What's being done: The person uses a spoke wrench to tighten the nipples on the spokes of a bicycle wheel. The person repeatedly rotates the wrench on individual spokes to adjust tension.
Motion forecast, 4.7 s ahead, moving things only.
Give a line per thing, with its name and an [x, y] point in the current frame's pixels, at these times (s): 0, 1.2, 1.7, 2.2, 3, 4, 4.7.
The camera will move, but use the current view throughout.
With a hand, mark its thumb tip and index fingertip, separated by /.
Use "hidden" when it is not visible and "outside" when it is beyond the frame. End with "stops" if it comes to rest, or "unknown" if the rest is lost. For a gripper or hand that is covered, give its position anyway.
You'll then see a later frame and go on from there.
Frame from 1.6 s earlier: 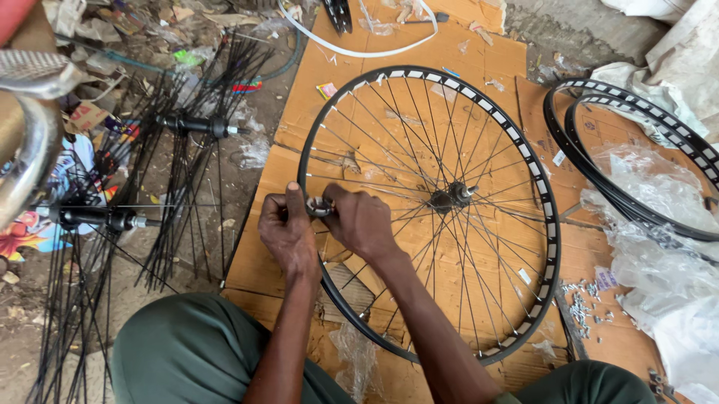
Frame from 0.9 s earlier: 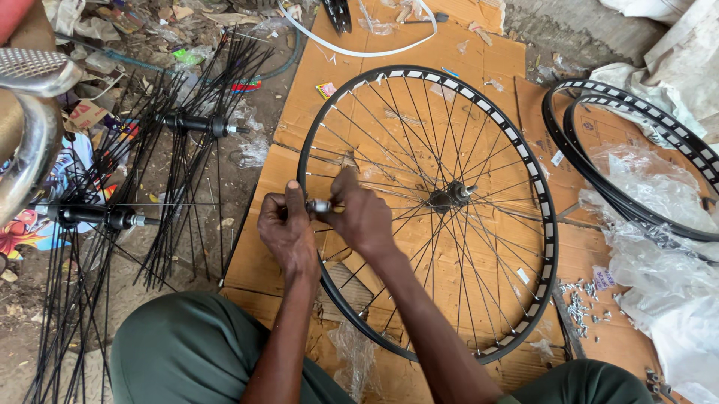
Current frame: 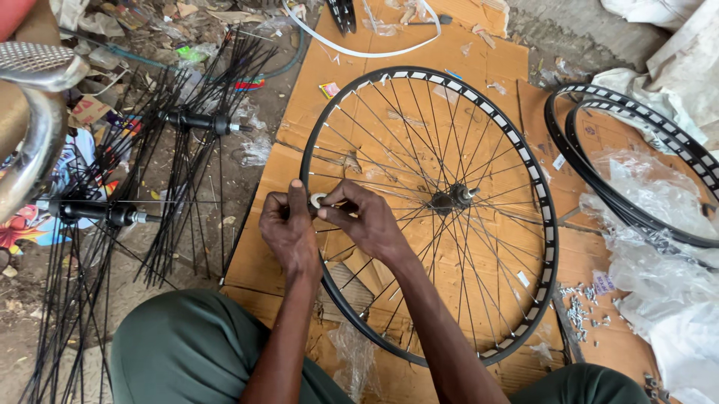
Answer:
round silver spoke wrench: [319, 201] [321, 202] [330, 186] [321, 184] stops
left hand: [293, 182]/[301, 210] [293, 181]/[300, 207] [298, 181]/[307, 183] [299, 182]/[305, 180] [298, 183]/[305, 180] [298, 181]/[308, 190] [298, 181]/[308, 192]
right hand: [319, 212]/[329, 200] [322, 222]/[332, 209] [329, 200]/[328, 176] [316, 200]/[321, 191] [313, 203]/[321, 189] [318, 193]/[323, 178] [318, 196]/[324, 189]

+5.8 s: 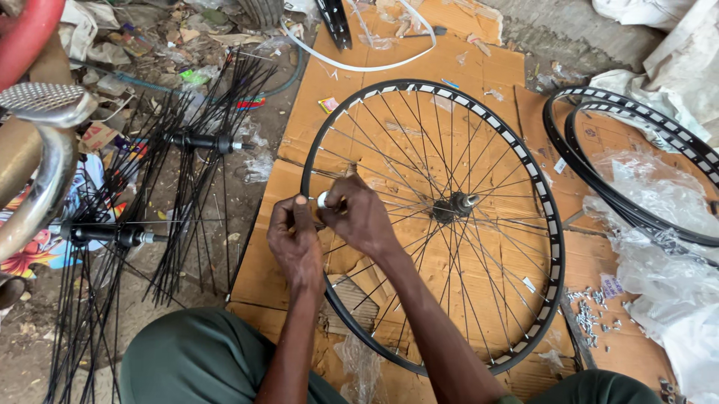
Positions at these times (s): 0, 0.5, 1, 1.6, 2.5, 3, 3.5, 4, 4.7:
round silver spoke wrench: [326, 200] [322, 195] [325, 199] [323, 198] [325, 223] stops
left hand: [301, 197]/[309, 206] [301, 196]/[310, 205] [299, 196]/[307, 205] [301, 196]/[310, 205] [291, 196]/[304, 227] stops
right hand: [323, 214]/[334, 206] [314, 207]/[324, 205] [316, 213]/[325, 199] [320, 210]/[328, 201] [327, 235]/[334, 216] [319, 239]/[324, 219] [316, 234]/[322, 210] [321, 235]/[334, 209] [321, 242]/[329, 219]

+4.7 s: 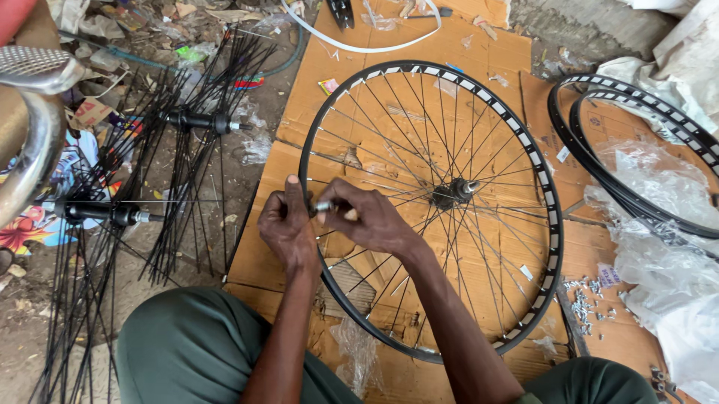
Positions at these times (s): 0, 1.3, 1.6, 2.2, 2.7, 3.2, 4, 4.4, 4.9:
round silver spoke wrench: [321, 206] [316, 208] [314, 207] [319, 178] [319, 176] [319, 201] stops
left hand: [290, 178]/[304, 210] [290, 176]/[300, 211] [290, 177]/[303, 205] [297, 183]/[303, 177] [295, 181]/[302, 180] [293, 179]/[296, 208] stops
right hand: [319, 226]/[328, 203] [317, 206]/[328, 206] [325, 218]/[326, 210] [319, 160]/[333, 173] [321, 189]/[323, 177] [319, 217]/[314, 188] [318, 221]/[319, 200] stops

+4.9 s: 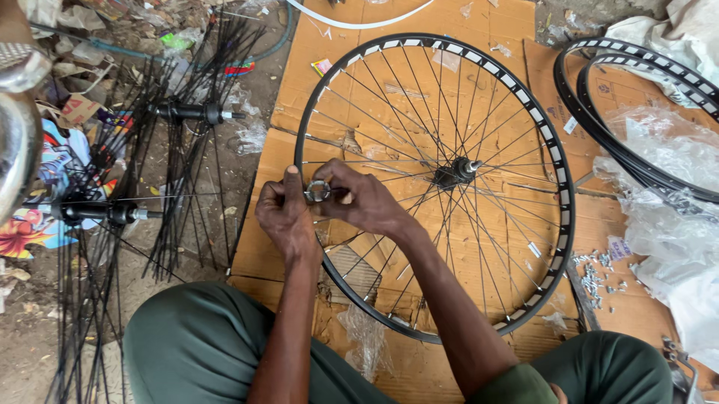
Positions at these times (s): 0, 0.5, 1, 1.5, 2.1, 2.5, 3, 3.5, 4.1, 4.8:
round silver spoke wrench: [317, 191] [318, 190] [318, 193] [312, 192] [315, 194] [316, 188] [325, 177] stops
left hand: [288, 170]/[293, 201] [289, 168]/[293, 201] [288, 168]/[292, 203] [289, 169]/[293, 201] [289, 167]/[294, 200] [288, 167]/[293, 200] [290, 169]/[303, 184] stops
right hand: [317, 210]/[319, 188] [319, 208]/[320, 189] [314, 199]/[320, 189] [318, 208]/[329, 197] [318, 179]/[329, 185] [323, 201]/[333, 192] [325, 186]/[320, 166] [322, 191]/[327, 178] [321, 170]/[327, 170] [319, 184]/[328, 176]

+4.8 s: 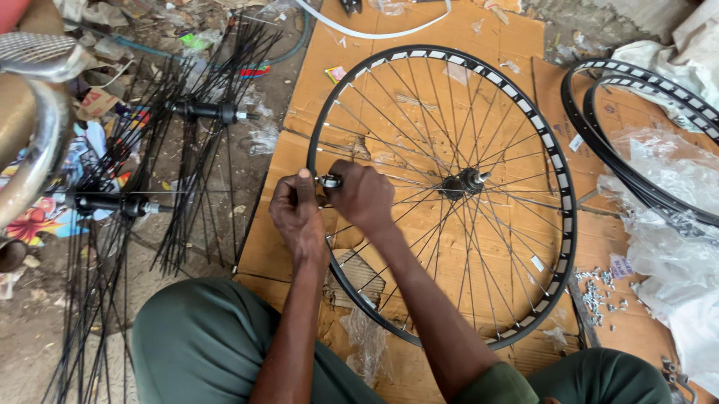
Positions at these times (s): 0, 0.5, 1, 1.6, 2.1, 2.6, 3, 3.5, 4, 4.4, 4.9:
round silver spoke wrench: [329, 181] [340, 177] [333, 202] [328, 202] [329, 171] [349, 161] [330, 193] [327, 191] [330, 195] [323, 193] [338, 180]
left hand: [304, 169]/[314, 185] [302, 167]/[313, 186] [303, 167]/[313, 188] [302, 169]/[312, 186] [305, 167]/[318, 170] [308, 168]/[313, 171] [302, 168]/[305, 202] [303, 167]/[305, 201] [303, 166]/[303, 201] [303, 165]/[305, 194] [304, 169]/[312, 184]
right hand: [327, 188]/[335, 180] [332, 171]/[345, 165] [338, 215]/[325, 192] [330, 212]/[342, 203] [327, 190]/[335, 178] [343, 180]/[348, 159] [334, 207]/[328, 177] [330, 208]/[339, 200] [329, 185]/[338, 186] [335, 200]/[337, 198] [342, 194]/[334, 168]

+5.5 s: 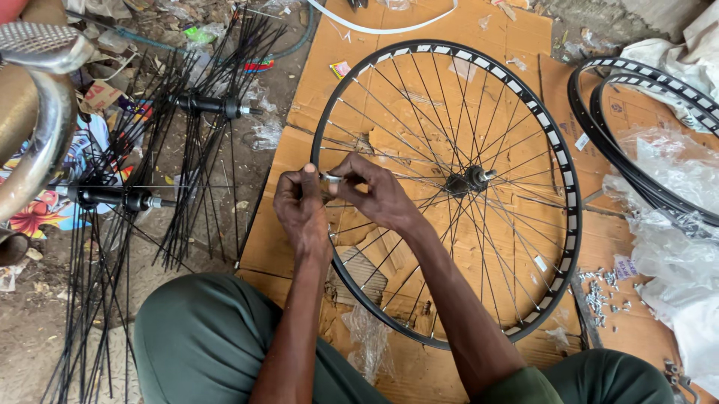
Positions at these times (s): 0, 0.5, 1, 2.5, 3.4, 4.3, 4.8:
round silver spoke wrench: [331, 177] [331, 175] [346, 173] [332, 175] [333, 181] [331, 179] [328, 177]

